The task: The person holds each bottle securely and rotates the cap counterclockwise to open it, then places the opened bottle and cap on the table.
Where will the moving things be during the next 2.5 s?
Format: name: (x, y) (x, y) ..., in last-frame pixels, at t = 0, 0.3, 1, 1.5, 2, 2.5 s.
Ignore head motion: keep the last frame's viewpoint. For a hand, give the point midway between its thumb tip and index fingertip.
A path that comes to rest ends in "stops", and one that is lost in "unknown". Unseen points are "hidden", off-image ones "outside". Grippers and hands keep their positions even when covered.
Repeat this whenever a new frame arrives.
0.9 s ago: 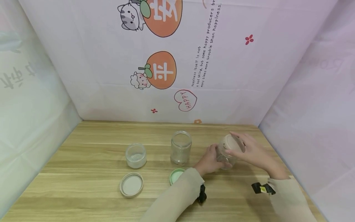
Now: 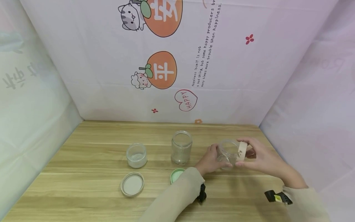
beige jar lid: (242, 152) (241, 156) (243, 173) (237, 181) (233, 183) (232, 183)
right hand: (240, 151) (242, 155) (245, 171) (240, 180) (238, 182) (236, 179)

